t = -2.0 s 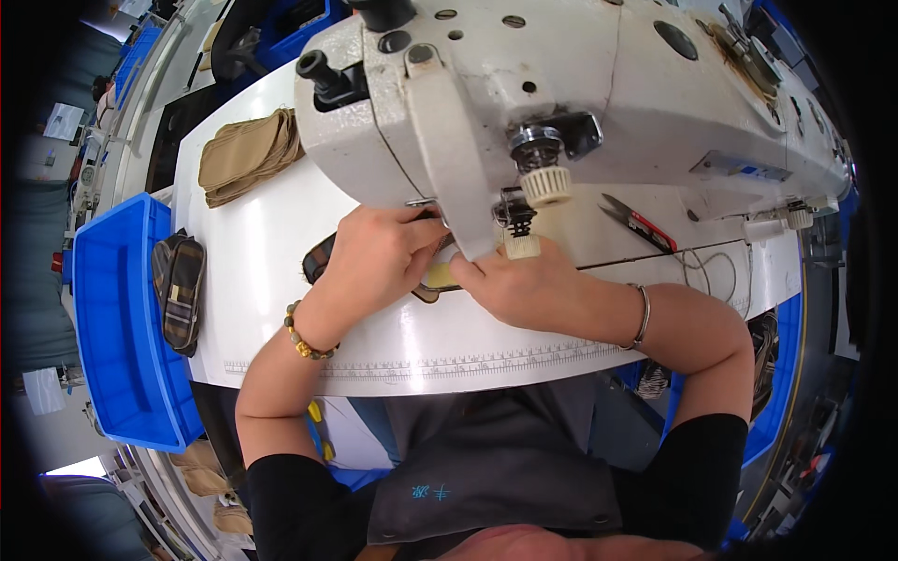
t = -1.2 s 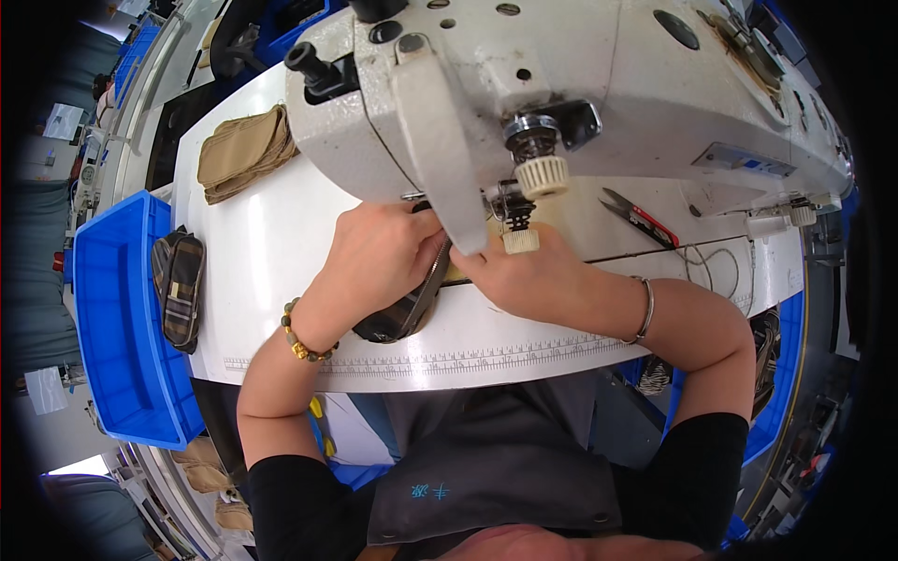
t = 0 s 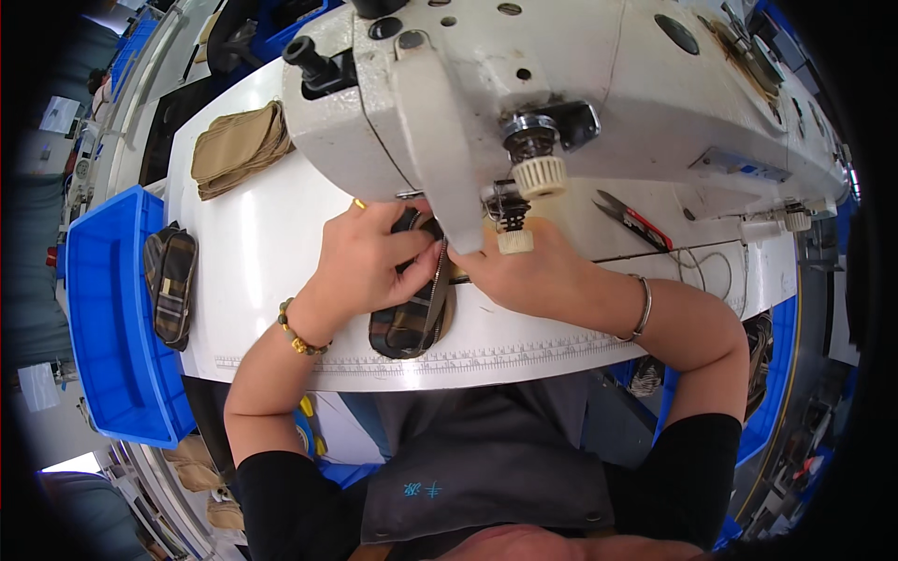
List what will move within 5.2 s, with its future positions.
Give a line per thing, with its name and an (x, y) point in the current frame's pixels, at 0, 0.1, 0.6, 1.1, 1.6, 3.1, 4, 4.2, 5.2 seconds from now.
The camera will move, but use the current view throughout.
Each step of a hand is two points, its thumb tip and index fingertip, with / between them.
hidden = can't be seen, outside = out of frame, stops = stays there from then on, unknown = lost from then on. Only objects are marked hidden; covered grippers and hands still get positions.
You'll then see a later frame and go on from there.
plaid zippered pouch with tan lining: (414, 297) (398, 295) (400, 284) (393, 280) (434, 282) (437, 289) (438, 284) (431, 264) (405, 238)
left hand: (429, 243)/(420, 244) (432, 257)/(410, 266) (438, 273)/(414, 255) (436, 237)/(401, 230) (438, 252)/(407, 243) (434, 279)/(457, 254) (440, 294)/(462, 271) (441, 285)/(461, 266) (415, 296)/(433, 268)
right hand: (474, 259)/(456, 243) (473, 261)/(457, 244) (451, 305)/(442, 265) (465, 257)/(449, 239) (469, 351)/(478, 346) (484, 339)/(476, 305) (484, 345)/(480, 316) (483, 343)/(478, 313) (482, 304)/(475, 280)

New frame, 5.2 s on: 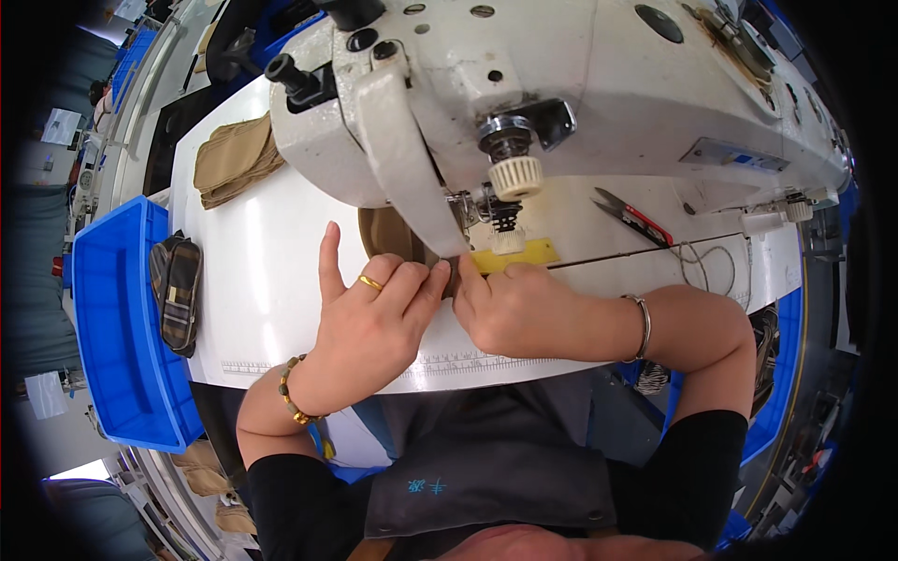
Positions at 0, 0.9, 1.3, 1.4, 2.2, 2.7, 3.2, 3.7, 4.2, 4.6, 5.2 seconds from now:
plaid zippered pouch with tan lining: (407, 241) (423, 248) (425, 219) (428, 208) (425, 239) (427, 241) (350, 198) (344, 200) (425, 218) (370, 184) (370, 180)
left hand: (418, 298)/(435, 270) (440, 298)/(451, 279) (436, 272)/(455, 250) (438, 261)/(456, 238) (416, 242)/(439, 227) (429, 242)/(441, 229) (423, 242)/(447, 223) (424, 238)/(443, 221) (410, 234)/(419, 221) (416, 238)/(428, 219) (415, 228)/(432, 212)
right hand: (485, 305)/(478, 282) (484, 330)/(483, 306) (483, 300)/(474, 278) (483, 289)/(474, 267) (476, 284)/(455, 252) (477, 281)/(452, 249) (475, 275)/(456, 249) (477, 257)/(460, 239) (473, 233)/(477, 225) (465, 229)/(479, 225) (470, 226)/(475, 219)

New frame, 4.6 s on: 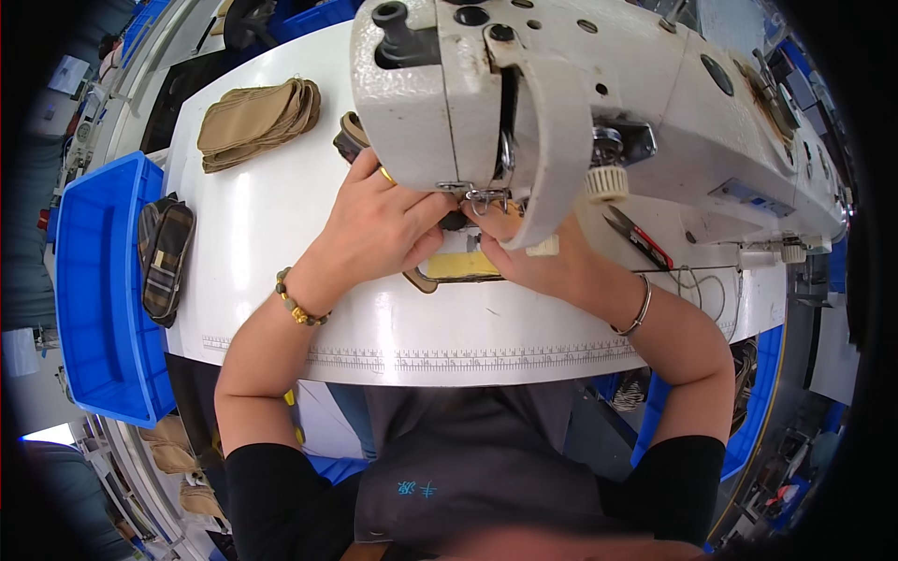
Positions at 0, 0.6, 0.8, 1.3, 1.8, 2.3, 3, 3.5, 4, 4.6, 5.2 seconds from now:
plaid zippered pouch with tan lining: (386, 168) (386, 165) (382, 162) (373, 166) (365, 185) (364, 184) (360, 189) (357, 201) (459, 320) (437, 331) (659, 435)
left hand: (425, 230)/(441, 212) (427, 219)/(446, 206) (431, 222)/(449, 210) (436, 235)/(463, 216) (437, 233)/(447, 221) (429, 235)/(449, 214) (434, 224)/(449, 204) (422, 225)/(439, 205) (488, 378)/(507, 365) (461, 268)/(458, 290) (416, 288)/(422, 258)
right hand: (476, 227)/(489, 225) (480, 225)/(485, 219) (487, 236)/(478, 221) (498, 246)/(483, 221) (492, 251)/(471, 229) (492, 259)/(503, 249) (499, 250)/(484, 227) (508, 257)/(494, 238) (526, 351)/(523, 341) (557, 353)/(554, 345) (745, 422)/(745, 402)

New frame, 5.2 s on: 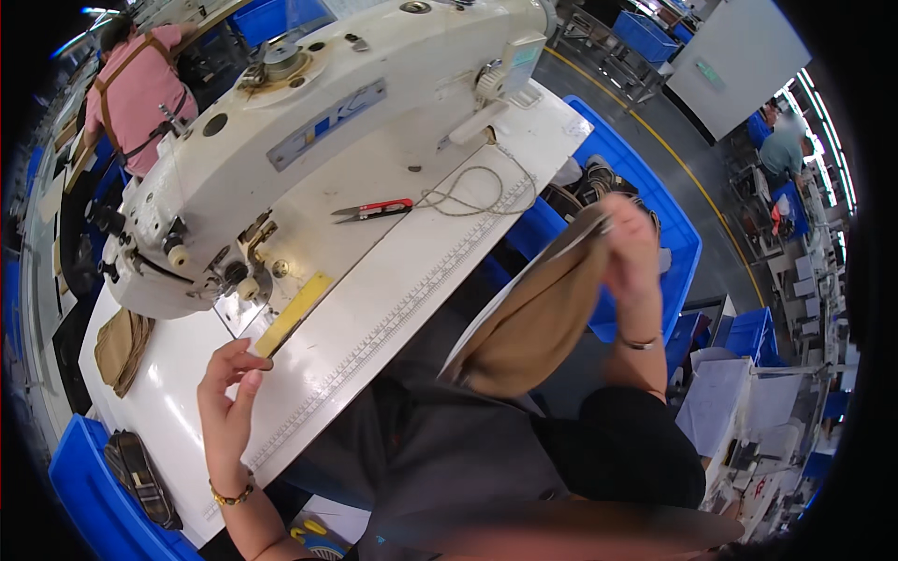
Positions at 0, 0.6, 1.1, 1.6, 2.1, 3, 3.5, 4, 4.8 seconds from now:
plaid zippered pouch with tan lining: (540, 311) (594, 197) hidden hidden hidden hidden hidden hidden hidden
tan oval fabric panel: (118, 348) (118, 348) (120, 340) (215, 379) (229, 371) stops
plaid zippered pouch with small label: (143, 480) (143, 480) (143, 480) (143, 480) (139, 477) (286, 412) (322, 442) (275, 405) (253, 418)
left hand: (254, 371)/(251, 351) (146, 371)/(142, 365) (133, 334)/(130, 333) (243, 367)/(232, 361) (147, 467)/(130, 471) (261, 413)/(308, 413) (247, 363)/(265, 410) (288, 398)/(268, 388) (292, 405)/(278, 394)
right hand: (607, 223)/(592, 211) (616, 169)/(624, 156) (328, 335)/(304, 345) (317, 377)/(271, 359) (314, 371)/(284, 347) (292, 373)/(272, 351) (384, 425)/(360, 421) (293, 380)/(285, 370) (287, 392)/(304, 390)

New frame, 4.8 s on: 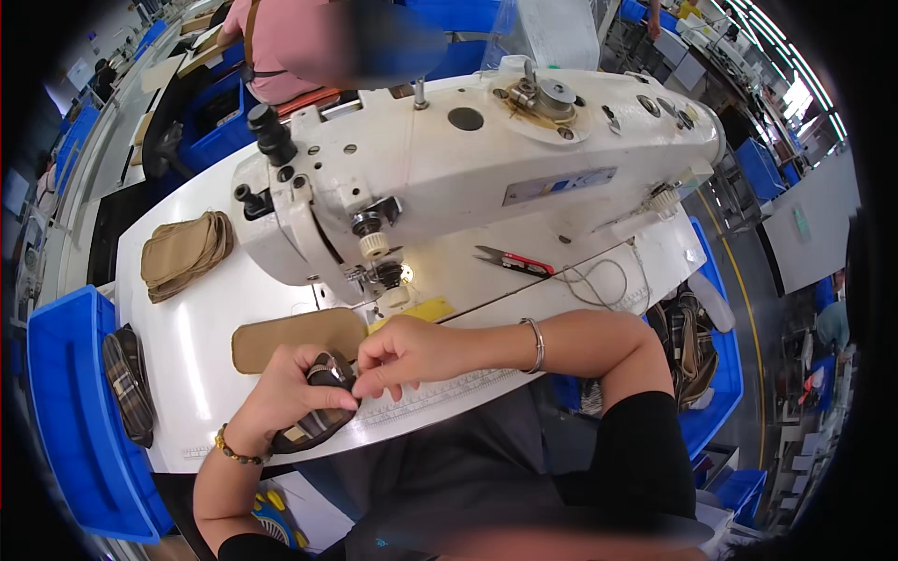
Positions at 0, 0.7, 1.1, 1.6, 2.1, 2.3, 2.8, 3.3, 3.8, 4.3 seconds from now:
tan oval fabric panel: (297, 338) (297, 338) (297, 338) (297, 335) (296, 332) (296, 332) (295, 328) (295, 330) (296, 329) (286, 308)
plaid zippered pouch with small label: (316, 407) (356, 436) (317, 424) (301, 356) (304, 353) (303, 353) (303, 350) (303, 351) (305, 352) (308, 328)
left hand: (358, 408)/(344, 389) (398, 448)/(405, 425) (351, 377)/(357, 388) (358, 318)/(354, 310) (352, 297)/(355, 297) (353, 296)/(355, 294) (353, 303)/(354, 297) (354, 303)/(353, 296) (353, 306)/(347, 298) (346, 278)/(355, 257)
right hand: (361, 394)/(376, 398) (412, 431)/(428, 420) (387, 405)/(399, 390) (389, 355)/(379, 332) (392, 330)/(381, 321) (387, 328)/(376, 320) (399, 347)/(380, 331) (403, 348)/(382, 331) (402, 350)/(383, 329) (405, 313)/(379, 291)

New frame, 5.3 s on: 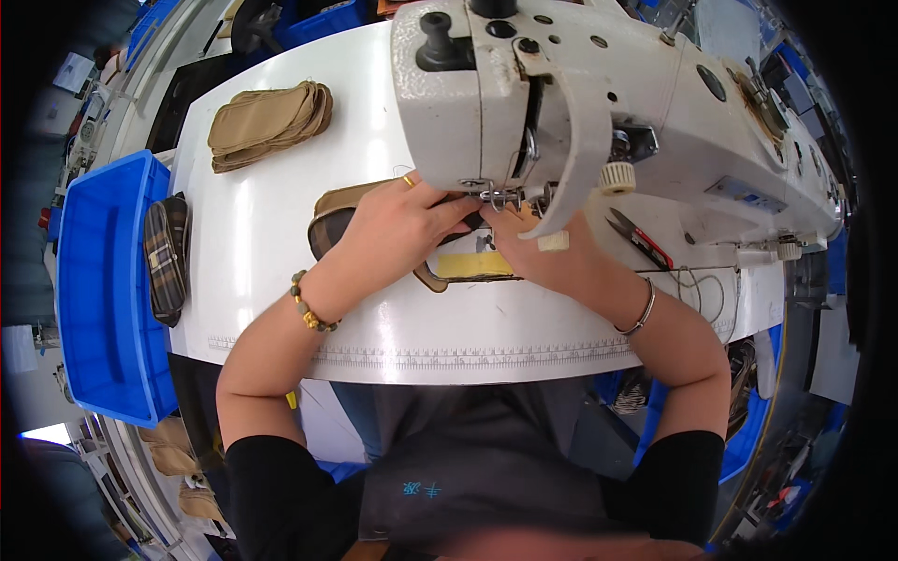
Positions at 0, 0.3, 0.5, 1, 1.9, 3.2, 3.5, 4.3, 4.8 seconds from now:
tan oval fabric panel: (372, 203) (369, 203) (369, 204) (371, 201) (354, 218) hidden (389, 293) (411, 279) hidden
plaid zippered pouch with small label: (386, 227) (388, 226) (386, 225) (388, 227) (404, 248) (416, 282) (423, 287) (436, 284) (456, 287)
left hand: (458, 229)/(473, 205) (461, 213)/(474, 197) (460, 216)/(470, 198) (462, 226)/(474, 196) (465, 206)/(474, 185) (459, 214)/(461, 189) (459, 213)/(463, 192) (456, 204)/(458, 190) (448, 276)/(480, 244)
right hand: (490, 221)/(489, 212) (497, 220)/(493, 214) (495, 223)/(489, 218) (510, 251)/(493, 228) (514, 237)/(493, 212) (496, 261)/(486, 244) (485, 268)/(475, 250) (480, 330)/(490, 313) (490, 322)/(495, 287)

